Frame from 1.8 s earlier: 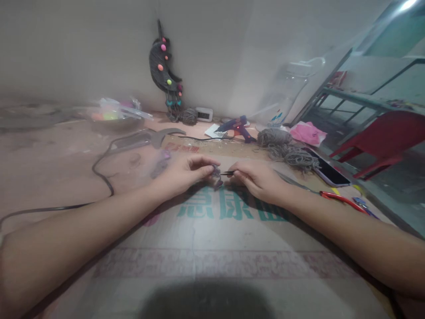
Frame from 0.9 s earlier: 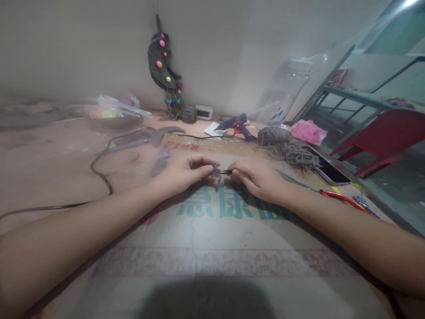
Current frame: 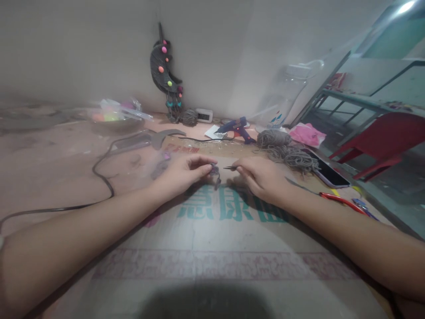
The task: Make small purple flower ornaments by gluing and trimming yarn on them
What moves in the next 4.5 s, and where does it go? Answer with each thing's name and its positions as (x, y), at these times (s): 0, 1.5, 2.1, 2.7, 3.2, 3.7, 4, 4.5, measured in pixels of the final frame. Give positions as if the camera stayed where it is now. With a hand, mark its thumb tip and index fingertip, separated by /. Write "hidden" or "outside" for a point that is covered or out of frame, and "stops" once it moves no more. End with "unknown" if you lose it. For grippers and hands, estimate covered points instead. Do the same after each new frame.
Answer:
left hand: (217, 168)/(217, 165) (218, 172)/(215, 170) (220, 172)/(216, 171) (219, 171)/(216, 170) (217, 170)/(214, 171) (213, 167)/(214, 162) (219, 177)/(220, 166) (216, 177)/(216, 175)
right hand: (239, 168)/(234, 172) (226, 180)/(220, 175) (230, 172)/(222, 167) (232, 169)/(227, 165) (234, 168)/(227, 163) (239, 161)/(238, 173) (232, 169)/(243, 186) (228, 175)/(238, 190)

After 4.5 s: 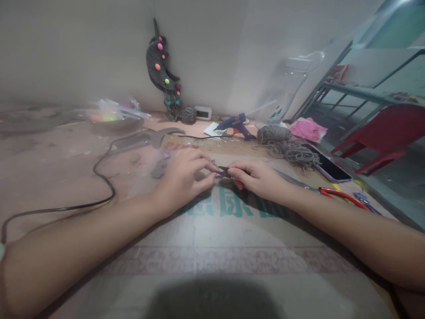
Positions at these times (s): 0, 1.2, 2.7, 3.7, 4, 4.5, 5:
purple flower ornament with gray yarn: (216, 175) (213, 167) (215, 173) (217, 170) stops
small thread snips: (226, 170) (226, 172) (232, 157) (231, 157) (231, 158) (244, 136) (248, 138)
left hand: (215, 174)/(215, 172) (218, 173)/(218, 162) (210, 174)/(214, 160) (212, 167)/(215, 153) (212, 167)/(215, 153) (213, 168)/(215, 152) (211, 167)/(214, 143)
right hand: (227, 171)/(238, 186) (229, 172)/(229, 181) (236, 161)/(228, 146) (233, 159)/(230, 153) (235, 162)/(233, 157) (246, 146)/(243, 145) (252, 141)/(242, 143)

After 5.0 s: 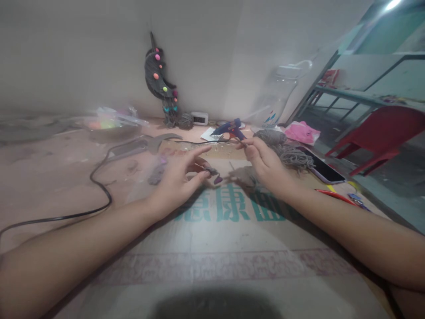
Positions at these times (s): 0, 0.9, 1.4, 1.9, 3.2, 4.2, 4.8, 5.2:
purple flower ornament with gray yarn: (215, 176) (212, 173) (213, 175) (215, 175) (217, 180) (219, 162) (212, 132) (179, 133)
small thread snips: (242, 144) (228, 163) (226, 159) (230, 162) stops
left hand: (207, 172)/(210, 148) (204, 169)/(205, 144) (208, 170)/(207, 154) (213, 177)/(212, 165) (215, 184)/(215, 180) (214, 171)/(212, 175) (198, 130)/(201, 138) (180, 121)/(180, 123)
right hand: (246, 146)/(237, 148) (233, 165)/(227, 162) (232, 163)/(226, 153) (215, 186)/(209, 171) (218, 185)/(218, 186) (224, 158)/(223, 164) (215, 130)/(212, 135) (184, 121)/(184, 133)

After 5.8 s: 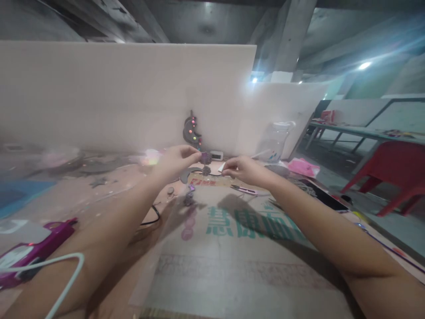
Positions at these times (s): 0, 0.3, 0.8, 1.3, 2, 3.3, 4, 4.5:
purple flower ornament with gray yarn: (206, 161) (203, 156) (207, 158) (219, 174) (217, 182) (216, 175) (221, 178) (222, 179)
small thread snips: (244, 191) hidden hidden hidden (240, 187) (240, 183) (232, 189) (238, 180)
left hand: (202, 155)/(199, 159) (199, 149)/(196, 155) (207, 154)/(204, 159) (218, 167)/(218, 172) (221, 176)/(220, 180) (215, 169)/(221, 171) (220, 172)/(225, 174) (221, 174)/(227, 177)
right hand: (223, 172)/(224, 178) (233, 181)/(235, 186) (235, 183)/(229, 181) (229, 186)/(226, 188) (242, 190)/(240, 190) (240, 187)/(238, 179) (234, 194)/(229, 183) (237, 186)/(233, 176)

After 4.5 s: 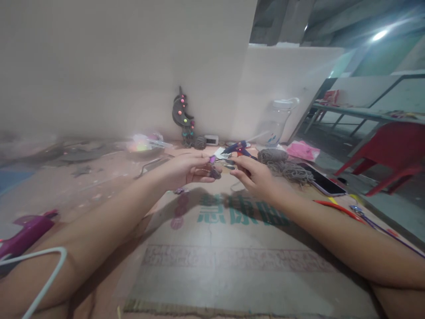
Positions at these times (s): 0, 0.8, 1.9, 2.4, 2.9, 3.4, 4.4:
purple flower ornament with gray yarn: (214, 165) (215, 166) (223, 182) stops
small thread snips: (231, 165) (226, 173) (236, 182) stops
left hand: (212, 159)/(219, 162) (216, 162)/(218, 164) (225, 180)/(220, 184) stops
right hand: (230, 172)/(226, 161) (227, 177)/(215, 166) (237, 187)/(235, 180) (234, 188)/(233, 182) stops

